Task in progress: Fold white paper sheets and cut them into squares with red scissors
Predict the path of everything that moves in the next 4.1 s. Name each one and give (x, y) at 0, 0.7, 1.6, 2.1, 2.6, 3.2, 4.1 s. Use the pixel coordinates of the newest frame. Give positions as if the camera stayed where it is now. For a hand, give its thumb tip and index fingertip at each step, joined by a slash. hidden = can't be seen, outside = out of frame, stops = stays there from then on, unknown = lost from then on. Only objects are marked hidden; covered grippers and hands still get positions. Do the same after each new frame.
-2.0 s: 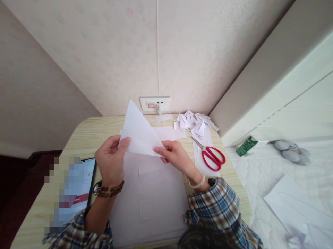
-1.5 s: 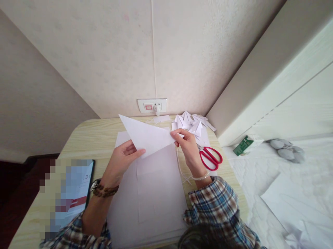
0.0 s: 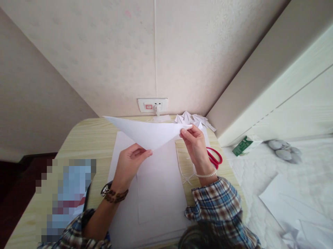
folded white paper triangle: (149, 133) (155, 148) (151, 152) (150, 167) (150, 171) (149, 172) (151, 169)
left hand: (153, 151)/(150, 150) (134, 141)/(137, 137) (137, 143)/(137, 144) (150, 150)/(152, 151) (150, 152)/(151, 152) stops
right hand: (182, 130)/(185, 133) (167, 138)/(169, 140) (179, 130)/(183, 123) (155, 151)/(156, 154) (154, 152)/(157, 156) (154, 152)/(158, 156) (153, 147)/(155, 153)

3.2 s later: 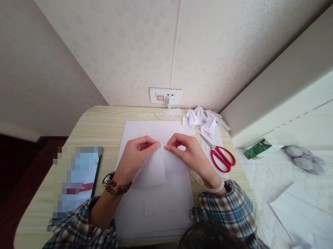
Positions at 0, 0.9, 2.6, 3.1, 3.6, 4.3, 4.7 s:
folded white paper triangle: (159, 166) (161, 163) (189, 141) (188, 142) (187, 144) (167, 140) (166, 146)
smartphone: (80, 181) (80, 181) (80, 181) (80, 181) (79, 180) (103, 148) (103, 148)
left hand: (162, 144)/(160, 147) (163, 145)/(160, 148) (169, 133)/(165, 135) (165, 136)/(164, 138) (86, 185)/(47, 171) (155, 130)/(158, 128) (161, 136)/(166, 132)
right hand: (165, 146)/(168, 150) (164, 141)/(166, 147) (202, 122)/(202, 124) (202, 124)/(202, 125) (200, 124)/(200, 125) (170, 126)/(171, 128) (166, 128)/(166, 131)

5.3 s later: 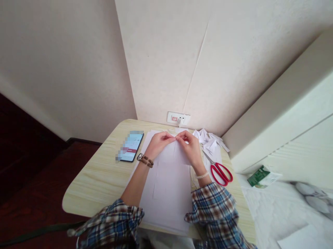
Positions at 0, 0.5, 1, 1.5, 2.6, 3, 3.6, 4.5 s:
folded white paper triangle: (174, 151) (170, 150) (166, 148) (164, 144) (173, 132) (173, 132) (174, 132) (176, 137)
left hand: (177, 138)/(175, 140) (173, 138)/(171, 141) (168, 137)/(167, 139) (165, 133)/(162, 137) (165, 132)/(161, 133) (165, 134)/(161, 137) (168, 136)/(165, 136) (171, 140)/(166, 137)
right hand: (176, 135)/(177, 139) (175, 137)/(175, 140) (174, 140)/(174, 143) (177, 138)/(177, 142) (179, 137)/(179, 142) (179, 138)/(179, 142) (180, 138)/(181, 143) (182, 136)/(182, 143)

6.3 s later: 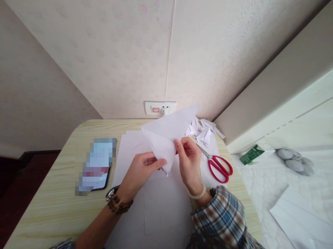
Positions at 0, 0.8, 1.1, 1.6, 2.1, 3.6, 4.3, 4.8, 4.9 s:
folded white paper triangle: (166, 135) (172, 134) (175, 134) (166, 138) (159, 143) (151, 144) (143, 138) (135, 129) (134, 128)
left hand: (169, 161)/(170, 160) (174, 167)/(170, 167) (174, 167)/(173, 174) (161, 157)/(162, 147) (131, 138)/(138, 138) (139, 140)/(138, 137) (132, 136)/(130, 136) (126, 134)/(121, 136) (125, 134)/(120, 136)
right hand: (177, 140)/(177, 150) (182, 138)/(182, 147) (185, 137)/(185, 147) (176, 139)/(178, 148) (169, 143)/(172, 153) (163, 147)/(164, 157) (154, 154)/(158, 162) (155, 153)/(160, 164) (154, 154)/(160, 165)

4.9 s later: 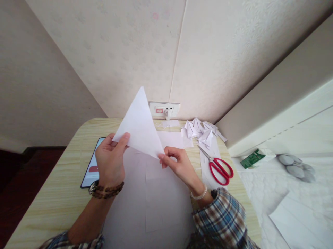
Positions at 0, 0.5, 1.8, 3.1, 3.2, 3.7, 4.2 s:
folded white paper triangle: (139, 127) (131, 124) (145, 133) (159, 142) (159, 142) stops
left hand: (131, 133)/(126, 134) (126, 131)/(121, 131) (135, 134)/(130, 133) (149, 143)/(142, 138) (150, 144)/(144, 139) (150, 145)/(146, 141) (151, 146)/(146, 142)
right hand: (158, 153)/(163, 164) (160, 151)/(166, 165) (173, 143)/(172, 137) (168, 147)/(169, 154) (167, 147)/(169, 155) (164, 149)/(169, 157) (163, 149)/(171, 158)

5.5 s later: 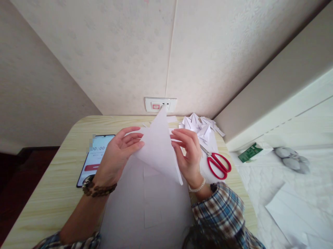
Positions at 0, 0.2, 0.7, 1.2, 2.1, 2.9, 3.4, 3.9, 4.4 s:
folded white paper triangle: (158, 147) (155, 141) (157, 143) (158, 141) (162, 144) (156, 146) (154, 140) (155, 141) (158, 146)
left hand: (146, 143)/(140, 129) (143, 140)/(136, 128) (144, 139)/(139, 129) (145, 141)/(141, 136) (140, 133)/(144, 130) (138, 135)/(135, 135) (136, 133)/(138, 138) (138, 135)/(141, 138) (144, 139)/(143, 137)
right hand: (175, 142)/(172, 132) (176, 135)/(167, 137) (168, 140)/(167, 146) (169, 139)/(168, 146) (180, 138)/(173, 137) (171, 140)/(177, 121) (169, 140)/(169, 134) stops

